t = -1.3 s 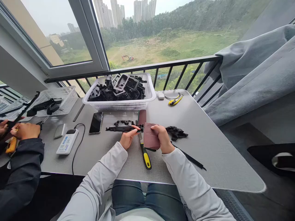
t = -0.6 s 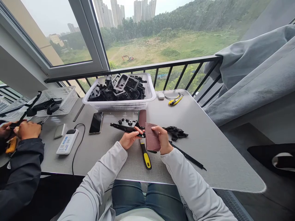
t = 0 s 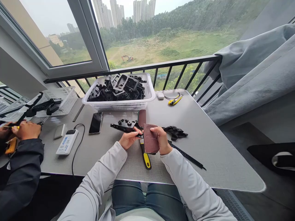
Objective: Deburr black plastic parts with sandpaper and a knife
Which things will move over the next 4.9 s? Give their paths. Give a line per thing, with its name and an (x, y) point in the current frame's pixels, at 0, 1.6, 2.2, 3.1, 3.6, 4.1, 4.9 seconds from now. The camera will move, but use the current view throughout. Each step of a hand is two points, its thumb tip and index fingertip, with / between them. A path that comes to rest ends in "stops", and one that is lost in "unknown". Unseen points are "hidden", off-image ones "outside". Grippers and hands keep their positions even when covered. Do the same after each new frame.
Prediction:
black plastic frame part: (128, 128) (131, 124) (132, 121) (130, 119) (130, 117) (130, 117) (132, 119)
reddish-brown sandpaper sheet: (151, 138) (150, 137) (147, 140) (142, 142) (142, 142) (142, 142) (144, 139)
left hand: (138, 133)/(138, 133) (141, 132)/(141, 127) (138, 130)/(137, 128) (136, 126)/(138, 127) stops
right hand: (150, 128)/(147, 129) (151, 128)/(147, 128) (147, 131)/(144, 130) (141, 134)/(142, 137) (141, 134)/(141, 137) (142, 133)/(142, 136) (144, 130)/(144, 133)

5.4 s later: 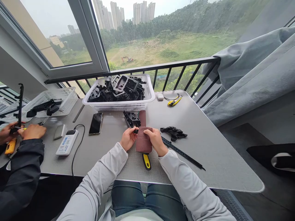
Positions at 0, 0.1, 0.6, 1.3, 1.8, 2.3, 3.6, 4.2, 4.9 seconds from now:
black plastic frame part: (132, 121) (132, 121) (131, 121) (131, 121) (131, 121) (132, 121) (137, 120) stops

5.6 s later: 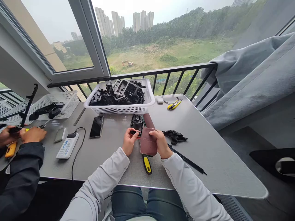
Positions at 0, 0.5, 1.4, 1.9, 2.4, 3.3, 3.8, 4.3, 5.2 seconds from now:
black plastic frame part: (137, 124) (134, 124) (132, 122) (135, 123) (139, 124) (146, 125) (148, 124) (148, 125) (143, 125)
reddish-brown sandpaper sheet: (148, 141) (146, 147) (147, 146) (148, 142) (147, 143) (150, 144) (151, 142) (148, 144) (146, 147)
left hand: (139, 132)/(135, 131) (136, 132)/(136, 131) (139, 133)/(139, 132) (140, 134)/(138, 133) (139, 135)/(135, 134) (139, 138)/(135, 136) (139, 133)/(139, 129) (143, 136)/(137, 132) (134, 129)/(131, 130)
right hand: (149, 133)/(150, 134) (145, 138)/(145, 141) (146, 136)/(148, 140) (148, 134)/(150, 135) (147, 134)/(148, 135) (151, 135)/(150, 136) (152, 133)/(152, 133) (148, 135)/(150, 137) (144, 137)/(145, 138)

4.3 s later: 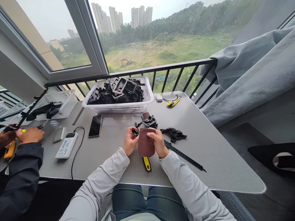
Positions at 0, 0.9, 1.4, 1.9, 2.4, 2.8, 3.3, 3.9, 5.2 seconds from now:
black plastic frame part: (147, 123) (142, 124) stops
reddish-brown sandpaper sheet: (147, 142) (145, 145) (141, 148) (141, 149) (142, 146) (141, 147) (143, 143) (142, 144) (144, 140)
left hand: (142, 135)/(136, 130) (132, 128)/(130, 129) (129, 126)/(129, 130) (129, 125)/(129, 131) (129, 125)/(128, 131) (129, 125)/(128, 129) (132, 126)/(127, 123) (132, 127)/(132, 127) (135, 129)/(134, 130)
right hand: (147, 133)/(148, 135) (143, 135)/(144, 137) (140, 138)/(141, 140) (139, 139)/(140, 141) (141, 136)/(142, 139) (140, 138)/(140, 140) (143, 134)/(143, 136) (142, 134)/(142, 137) (144, 131)/(142, 132)

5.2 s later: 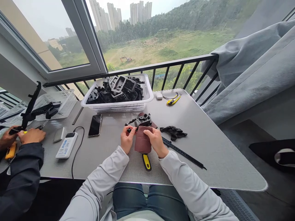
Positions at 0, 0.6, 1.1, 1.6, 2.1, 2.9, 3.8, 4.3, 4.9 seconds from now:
black plastic frame part: (141, 122) (141, 123) (142, 123) (141, 122) (145, 123) (135, 141) (134, 146) stops
reddish-brown sandpaper sheet: (143, 139) (142, 143) (142, 144) (144, 142) (150, 137) (146, 142) (146, 138) (145, 141) (146, 141)
left hand: (135, 128)/(133, 129) (134, 128)/(131, 130) (133, 128)/(133, 130) (136, 130)/(131, 131) (137, 131)/(130, 121) (134, 125)/(135, 127) (137, 127)/(135, 129) stops
right hand: (144, 130)/(141, 131) (140, 134)/(139, 135) (141, 135)/(140, 136) (143, 133)/(143, 135) (154, 128)/(152, 128) (144, 132)/(143, 133) (143, 127)/(141, 130) (142, 129)/(141, 133) (142, 130)/(142, 134)

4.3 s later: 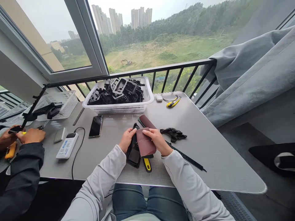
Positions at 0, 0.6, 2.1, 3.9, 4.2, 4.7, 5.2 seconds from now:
black plastic frame part: (134, 147) (135, 147) (136, 146) (138, 141) (138, 141) (138, 141) (138, 143)
reddish-brown sandpaper sheet: (146, 142) (147, 142) (147, 139) (150, 137) (150, 138) stops
right hand: (142, 130)/(142, 134) (143, 131)/(143, 135) (147, 128)/(149, 133) (151, 126)/(150, 130) (151, 127)/(151, 130) (151, 127)/(151, 131) (149, 128)/(148, 131)

